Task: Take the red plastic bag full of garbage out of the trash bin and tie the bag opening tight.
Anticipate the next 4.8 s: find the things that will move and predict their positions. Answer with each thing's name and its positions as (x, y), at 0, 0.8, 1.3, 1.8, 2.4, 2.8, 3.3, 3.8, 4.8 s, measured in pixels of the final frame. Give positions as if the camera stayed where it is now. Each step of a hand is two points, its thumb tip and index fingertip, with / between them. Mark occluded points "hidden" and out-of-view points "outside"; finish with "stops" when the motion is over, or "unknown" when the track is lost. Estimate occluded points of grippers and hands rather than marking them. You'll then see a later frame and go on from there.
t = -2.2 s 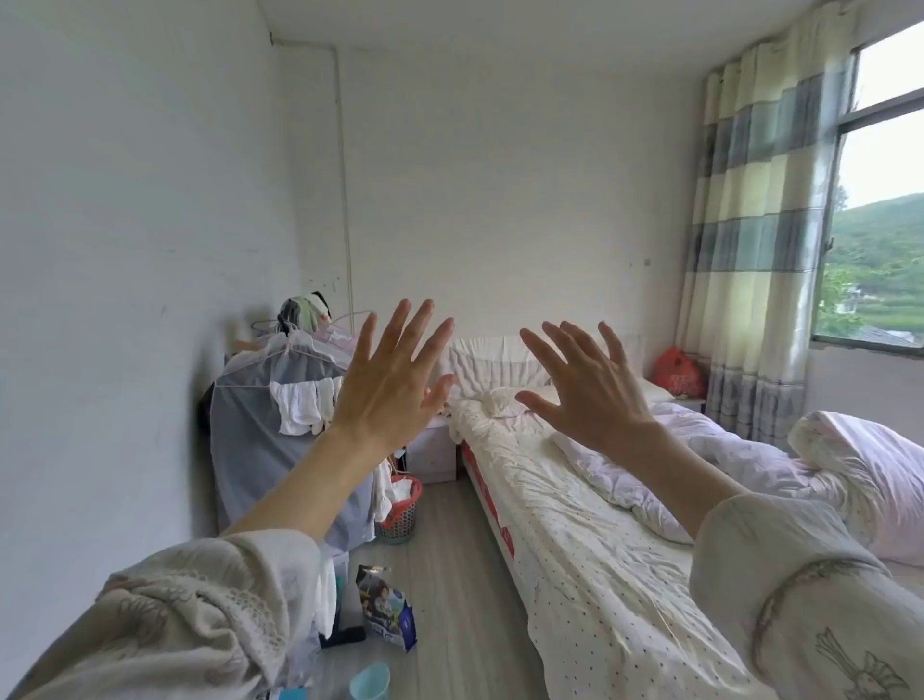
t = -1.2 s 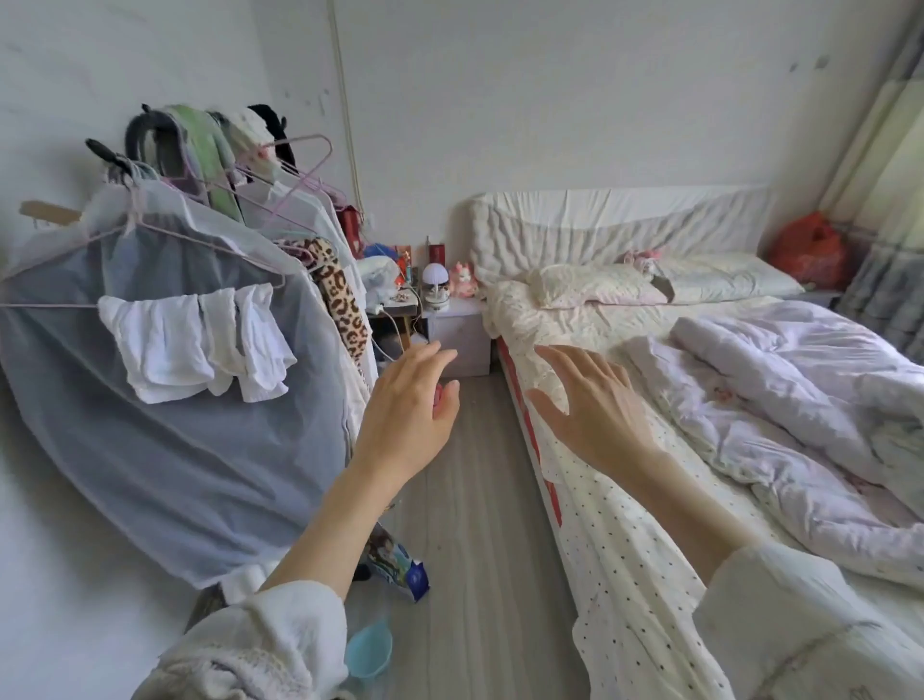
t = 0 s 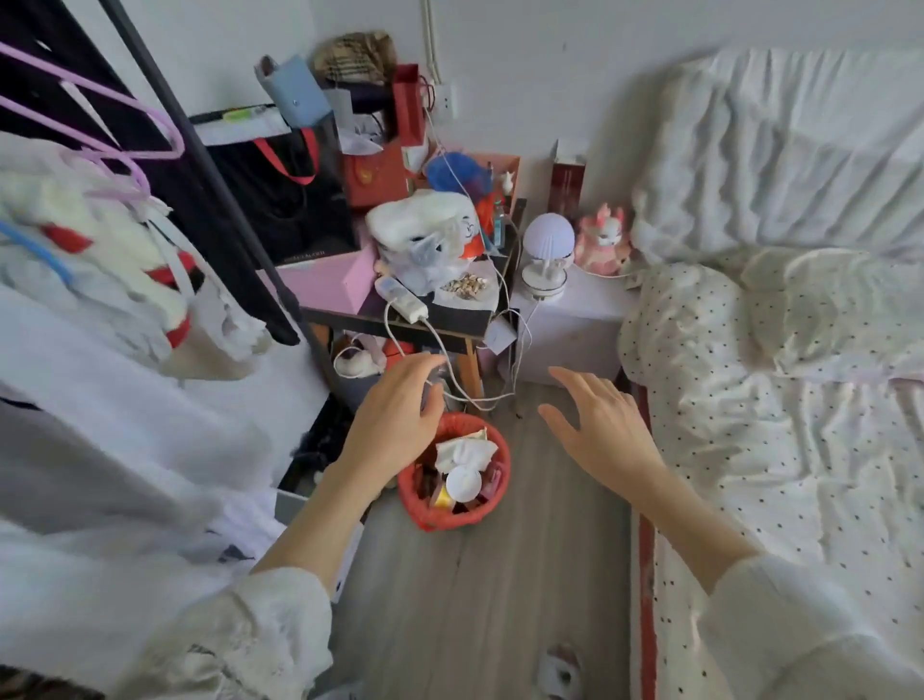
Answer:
red plastic garbage bag: (453, 472) (453, 472) (469, 481) (518, 475) (514, 472) (512, 468) (516, 470) (507, 473) (537, 470)
teal perforated trash bin: (453, 498) (453, 498) (471, 499) (515, 500) (507, 504) stops
left hand: (437, 381)/(444, 351) (416, 480)/(406, 459) (421, 471)/(414, 466) (475, 457)/(462, 443) (498, 473)/(500, 449) (492, 506)/(497, 488) (491, 505)/(494, 493) (491, 504)/(493, 494) (517, 498)/(519, 490)
right hand: (542, 404)/(550, 363) (499, 460)/(502, 455) (520, 469)/(518, 465) (572, 481)/(571, 483) (556, 477)/(556, 487) (552, 486)/(548, 495) (566, 482)/(565, 483) (553, 452)/(548, 449) (582, 448)/(573, 448)

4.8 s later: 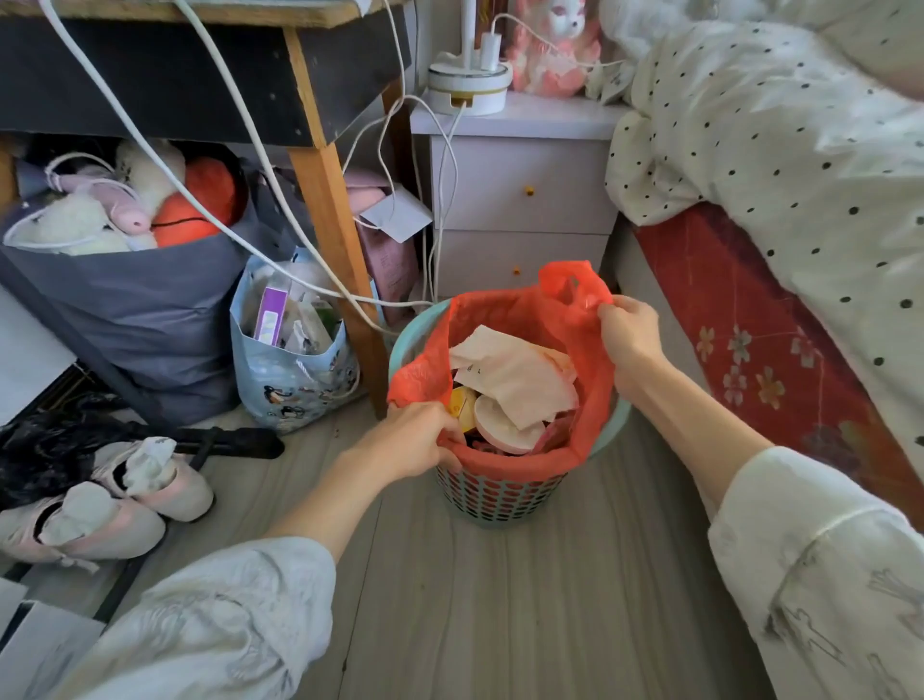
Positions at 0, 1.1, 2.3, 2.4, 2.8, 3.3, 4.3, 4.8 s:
red plastic garbage bag: (505, 387) (507, 368) (515, 354) (520, 344) (531, 333) (583, 351) (545, 415) (559, 396)
teal perforated trash bin: (502, 469) (502, 469) (507, 449) (508, 447) (534, 444) (534, 444) (526, 490) (538, 499)
left hand: (466, 468)/(467, 450) (427, 280)/(431, 283) (444, 437)/(438, 439) (445, 441)/(436, 441) (472, 413)/(456, 398) (620, 270)/(512, 238) (494, 278)/(511, 296) (522, 232)/(530, 238)
right hand: (603, 316)/(582, 316) (543, 284)/(537, 285) (516, 189)/(507, 182) (527, 168)/(514, 162) (512, 129)/(500, 125) (524, 164)/(515, 171) (638, 415)/(641, 379) (631, 447)/(650, 391)

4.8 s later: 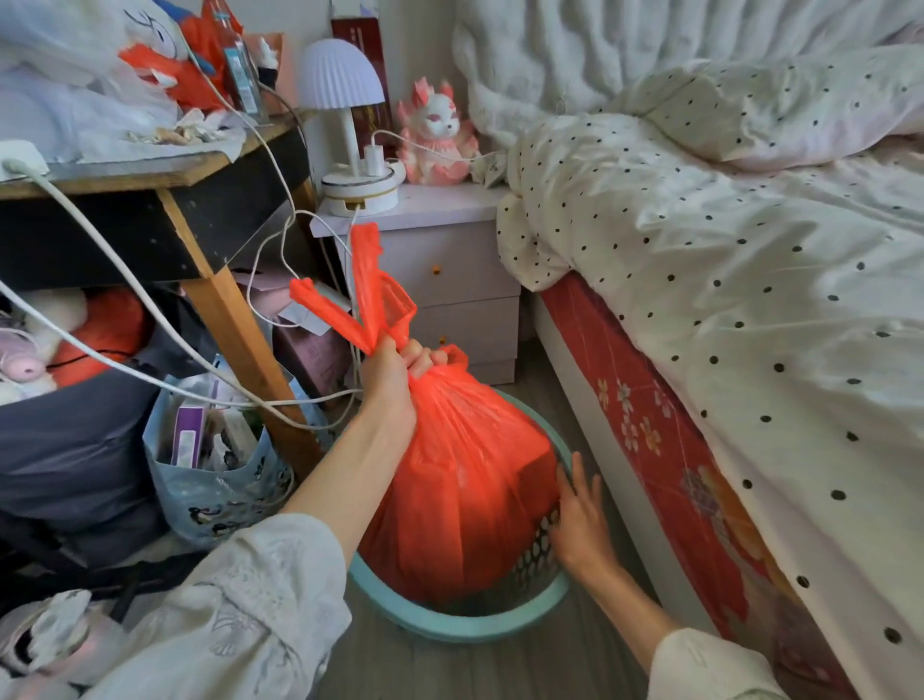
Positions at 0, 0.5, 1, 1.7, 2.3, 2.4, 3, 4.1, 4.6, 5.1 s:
red plastic garbage bag: (456, 483) (397, 397) (251, 460) outside outside outside outside outside outside outside
teal perforated trash bin: (469, 585) (450, 542) (473, 497) (449, 481) stops
left hand: (402, 332)/(403, 341) (260, 233)/(256, 247) (120, 191)/(87, 200) (64, 498)/(110, 517) (139, 596)/(171, 593) (144, 603)/(166, 601) (136, 647)/(153, 644) (120, 616)/(140, 627) (196, 624)/(187, 678) (201, 651)/(181, 697)
right hand: (551, 510)/(561, 450) (530, 450)/(549, 423) (532, 467)/(548, 457) (170, 529)/(161, 504) outside/(145, 622) outside/(174, 653) (276, 580)/(250, 596) (267, 567)/(283, 589) (211, 666)/(241, 647) (200, 642)/(236, 676)

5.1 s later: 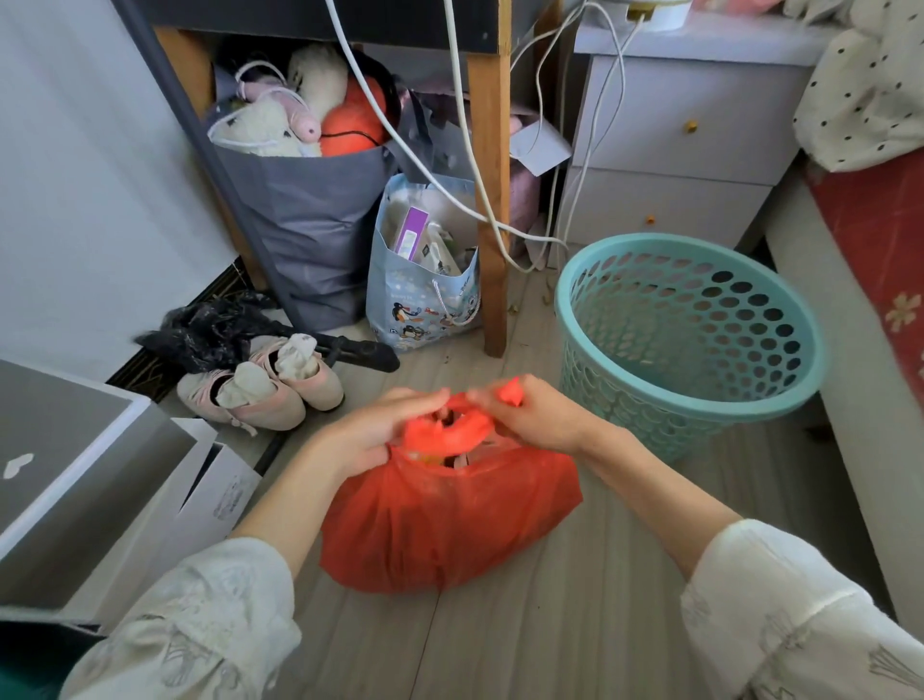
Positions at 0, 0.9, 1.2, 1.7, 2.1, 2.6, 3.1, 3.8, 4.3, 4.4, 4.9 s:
red plastic garbage bag: (448, 505) (439, 491) (437, 504) (426, 519) (423, 525) (425, 553) (454, 569) (425, 567) (444, 549) (446, 543) (456, 546)
left hand: (449, 398)/(445, 420) (371, 345)/(372, 353) (324, 409)/(328, 409) (299, 393)/(351, 390) (368, 408)/(393, 419) (352, 412)/(368, 431) (396, 425)/(403, 447) (407, 358)/(403, 386) (457, 472)/(438, 421) (444, 471)/(438, 452) (481, 484)/(471, 388)
right hand: (463, 386)/(495, 422) (521, 332)/(508, 372) (583, 397)/(584, 431) (587, 414)/(544, 443) (474, 460)/(469, 467) (486, 464)/(483, 464) (533, 424)/(520, 430) (397, 499)/(387, 488) (448, 454)/(458, 458) (456, 442)/(474, 450) (468, 414)/(484, 452)

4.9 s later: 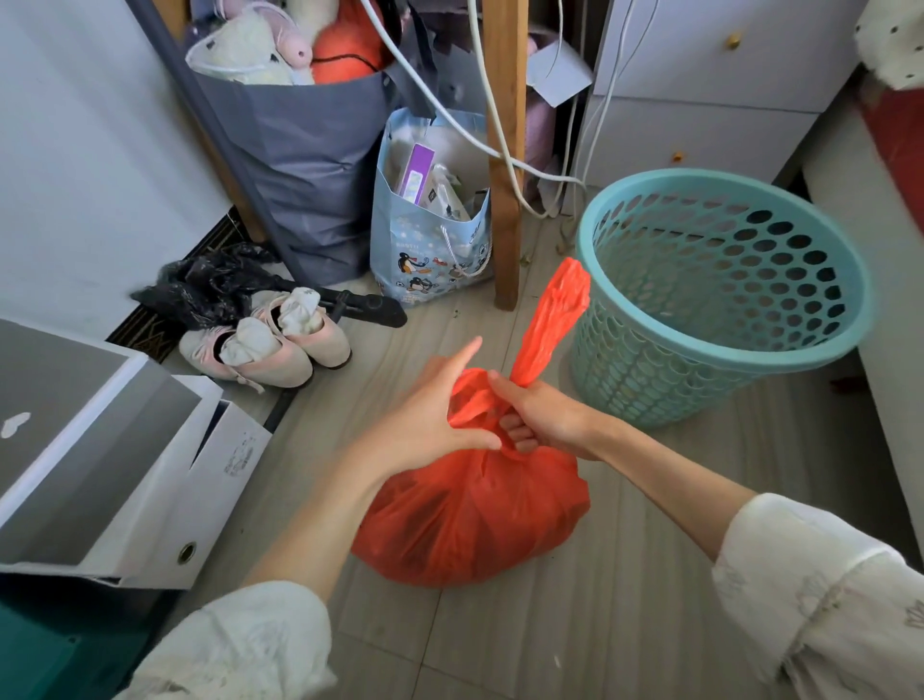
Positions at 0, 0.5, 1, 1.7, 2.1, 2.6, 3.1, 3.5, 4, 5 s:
red plastic garbage bag: (474, 502) (493, 504) (521, 510) (524, 506) (527, 514) (526, 512) (523, 517) (504, 506) (501, 494) hidden
left hand: (500, 440)/(487, 340) (468, 375)/(453, 422) (483, 416)/(489, 418) (538, 439)/(539, 432) (527, 426)/(528, 424) (523, 418)/(529, 426) (520, 419)/(522, 416) (506, 411)/(502, 410) (454, 429)/(466, 424) unknown
right hand: (483, 367)/(502, 407) (503, 379)/(504, 423) (517, 404)/(534, 429) (542, 441)/(542, 436) (544, 419)/(542, 418) (536, 411)/(527, 398) (538, 418)/(528, 402) (534, 396)/(523, 401) (555, 408)/(558, 417) unknown

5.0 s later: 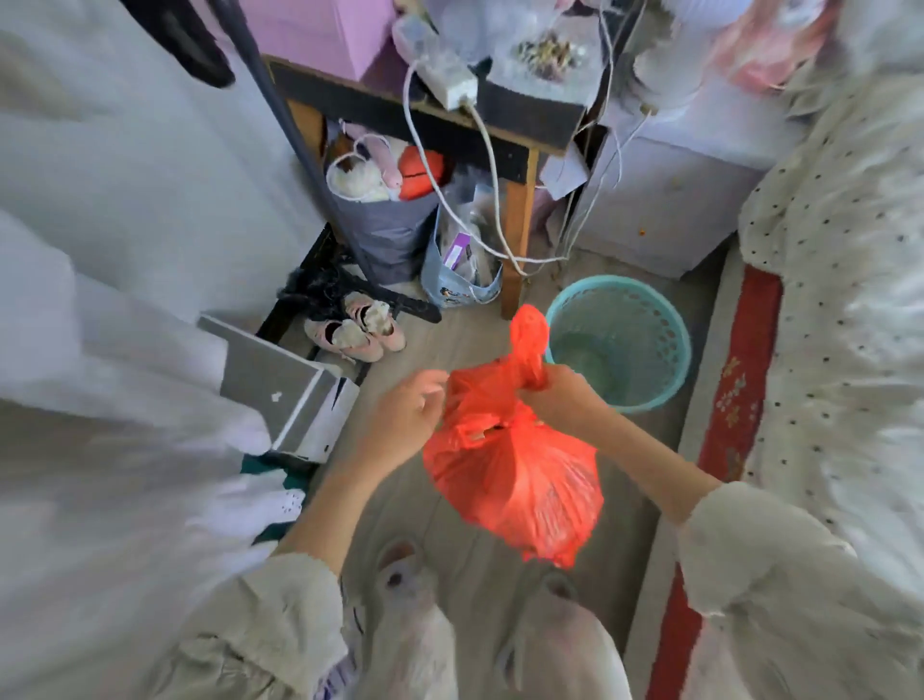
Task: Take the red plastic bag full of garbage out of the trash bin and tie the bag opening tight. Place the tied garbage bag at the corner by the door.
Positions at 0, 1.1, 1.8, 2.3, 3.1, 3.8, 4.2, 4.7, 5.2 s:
red plastic garbage bag: (514, 459) hidden hidden hidden hidden outside outside outside hidden

